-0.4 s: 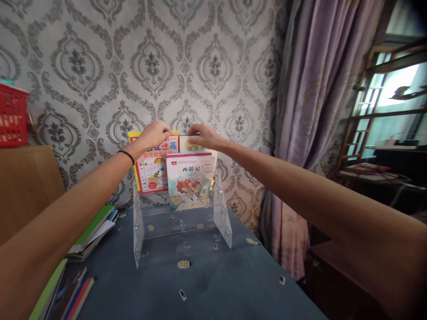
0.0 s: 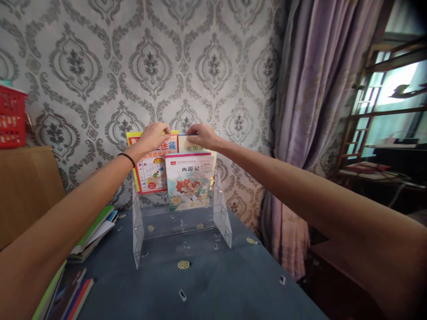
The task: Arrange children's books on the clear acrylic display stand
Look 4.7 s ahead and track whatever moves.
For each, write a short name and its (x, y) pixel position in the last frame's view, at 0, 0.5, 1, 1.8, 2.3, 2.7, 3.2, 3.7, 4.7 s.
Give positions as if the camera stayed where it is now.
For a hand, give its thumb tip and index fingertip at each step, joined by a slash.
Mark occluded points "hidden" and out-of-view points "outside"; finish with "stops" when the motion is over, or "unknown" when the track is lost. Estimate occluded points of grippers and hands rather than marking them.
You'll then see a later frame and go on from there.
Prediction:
right hand: (190, 139)/(186, 139) (190, 138)/(186, 139) (186, 139)/(186, 142) (189, 140)/(185, 136) (190, 140)/(181, 138) (187, 140)/(183, 138) (186, 140)/(182, 140) (186, 139)/(182, 140) (186, 141)/(180, 132)

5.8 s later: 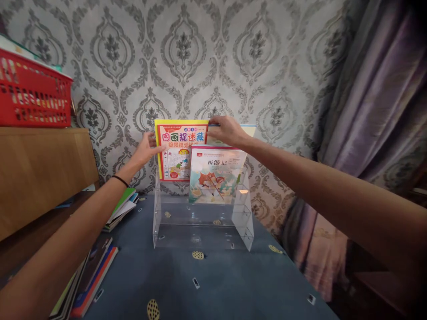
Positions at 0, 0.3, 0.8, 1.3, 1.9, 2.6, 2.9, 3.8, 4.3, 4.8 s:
left hand: (166, 146)/(157, 134) (169, 158)/(166, 156) (169, 157)/(166, 155) (174, 137)/(173, 121) (192, 129)/(191, 124) (191, 127)/(190, 127) (191, 126)/(191, 127) (195, 127)/(193, 126) (193, 129)/(193, 126) (194, 129)/(194, 120)
right hand: (208, 132)/(205, 126) (207, 131)/(205, 122) (201, 130)/(204, 124) (203, 129)/(204, 125) (211, 130)/(209, 121) (218, 133)/(213, 131) (217, 133)/(213, 130) (220, 133)/(213, 127) (241, 135)/(240, 124) (229, 135)/(222, 127)

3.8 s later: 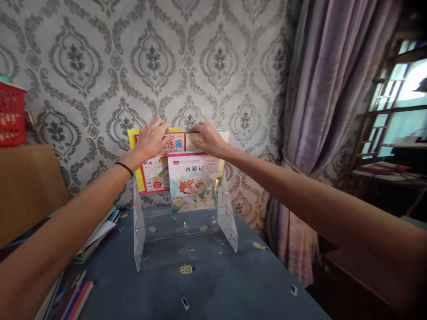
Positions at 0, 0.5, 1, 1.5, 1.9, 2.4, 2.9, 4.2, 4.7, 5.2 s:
left hand: (169, 136)/(167, 134) (166, 137)/(167, 135) (167, 138)/(167, 129) (156, 133)/(157, 125) (125, 149)/(129, 142) (145, 157)/(135, 149) (142, 164)/(139, 165) (138, 163)/(134, 166) (139, 167)/(139, 166) unknown
right hand: (194, 140)/(187, 134) (213, 140)/(211, 130) (201, 141)/(195, 134) (195, 140)/(185, 133) (203, 157)/(196, 150) (197, 161)/(190, 154) (179, 143)/(173, 132) (169, 142)/(172, 138) (175, 144)/(169, 137) (182, 145)/(176, 134)

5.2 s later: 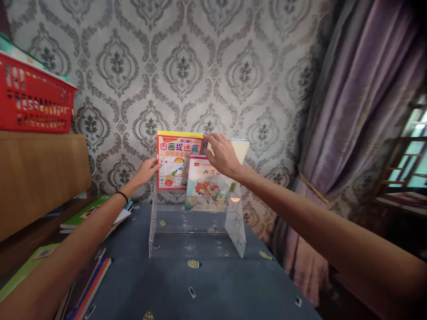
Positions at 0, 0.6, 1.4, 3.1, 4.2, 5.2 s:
pink-edged Journey to the West book: (209, 185) (210, 185) (210, 183) (177, 183) stops
right hand: (207, 149)/(201, 138) (232, 176)/(230, 159) (222, 193)/(221, 190) (190, 192)/(192, 189) (215, 152)/(209, 147) (207, 138)/(201, 136)

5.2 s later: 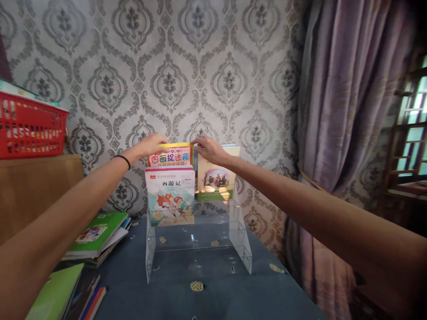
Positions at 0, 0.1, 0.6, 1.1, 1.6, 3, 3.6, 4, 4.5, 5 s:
left hand: (168, 151)/(163, 151) (168, 151)/(164, 151) (170, 151)/(162, 151) (171, 142)/(159, 148) (171, 143)/(159, 149) (186, 152)/(179, 150) (188, 152)/(184, 149) (180, 146)/(172, 150) (180, 150)/(174, 152) (180, 150)/(175, 151)
right hand: (196, 147)/(190, 146) (195, 147)/(190, 147) (194, 148)/(190, 147) (193, 149)/(189, 147) (195, 148)/(192, 146) (194, 149)/(192, 145) (198, 148)/(193, 148) (200, 148)/(192, 149) (201, 146)/(193, 147) (206, 145)/(197, 143)

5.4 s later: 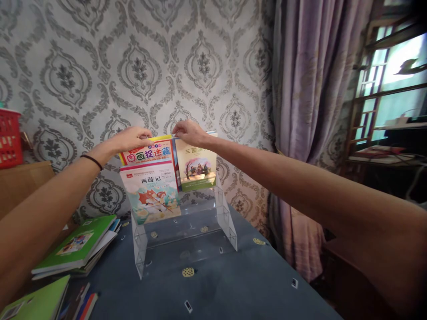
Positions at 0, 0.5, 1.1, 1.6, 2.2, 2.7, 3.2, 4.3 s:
left hand: (153, 144)/(150, 146) (154, 143)/(150, 146) (154, 143)/(150, 146) (154, 143)/(151, 145) (154, 143)/(151, 146) (154, 144)/(151, 145) (150, 139)/(148, 139) (174, 140)/(175, 141)
right hand: (181, 134)/(173, 135) (185, 139)/(180, 139) (184, 142)/(182, 143) (181, 143)/(180, 142) (178, 142)/(175, 143) (184, 140)/(179, 137) (214, 151)/(209, 140) (213, 172)/(209, 166)

